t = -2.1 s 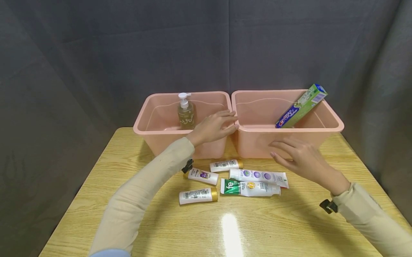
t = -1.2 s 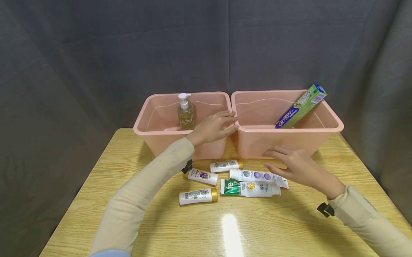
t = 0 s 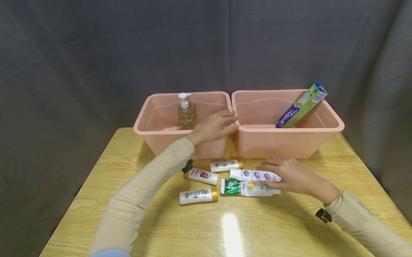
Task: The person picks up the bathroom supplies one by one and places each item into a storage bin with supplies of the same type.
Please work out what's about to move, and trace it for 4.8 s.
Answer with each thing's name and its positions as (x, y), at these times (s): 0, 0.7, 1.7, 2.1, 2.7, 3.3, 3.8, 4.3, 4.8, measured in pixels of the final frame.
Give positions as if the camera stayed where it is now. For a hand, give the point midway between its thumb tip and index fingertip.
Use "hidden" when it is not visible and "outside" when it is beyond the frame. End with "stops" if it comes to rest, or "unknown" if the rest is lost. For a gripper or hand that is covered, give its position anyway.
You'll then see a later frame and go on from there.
right hand: (257, 174) (255, 181) (255, 187) (255, 188) (256, 190) (253, 188) (254, 187) (255, 186) (258, 183)

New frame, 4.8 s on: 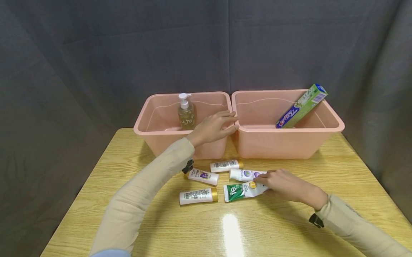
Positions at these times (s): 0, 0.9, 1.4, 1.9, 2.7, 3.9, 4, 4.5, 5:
green and white toothpaste tube: (252, 188) (252, 181) (253, 177) (253, 173) (255, 167) (257, 158) (258, 157) (259, 151) (259, 144)
right hand: (258, 183) (258, 176) (259, 173) (259, 169) (260, 164) (265, 155) (266, 154) (266, 148) (268, 143)

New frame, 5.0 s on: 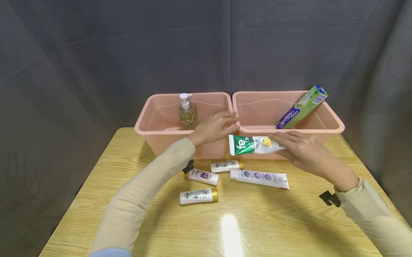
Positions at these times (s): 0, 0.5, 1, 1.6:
green and white toothpaste tube: (261, 145) (263, 138) (265, 130) hidden
right hand: (270, 144) (271, 139) (272, 132) unknown

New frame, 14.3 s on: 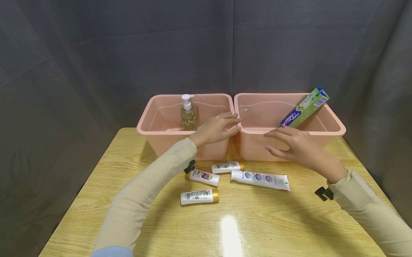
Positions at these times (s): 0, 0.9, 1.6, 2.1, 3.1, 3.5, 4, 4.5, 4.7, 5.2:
right hand: (263, 142) (261, 152) (259, 162) (258, 168) (258, 174) (258, 175) stops

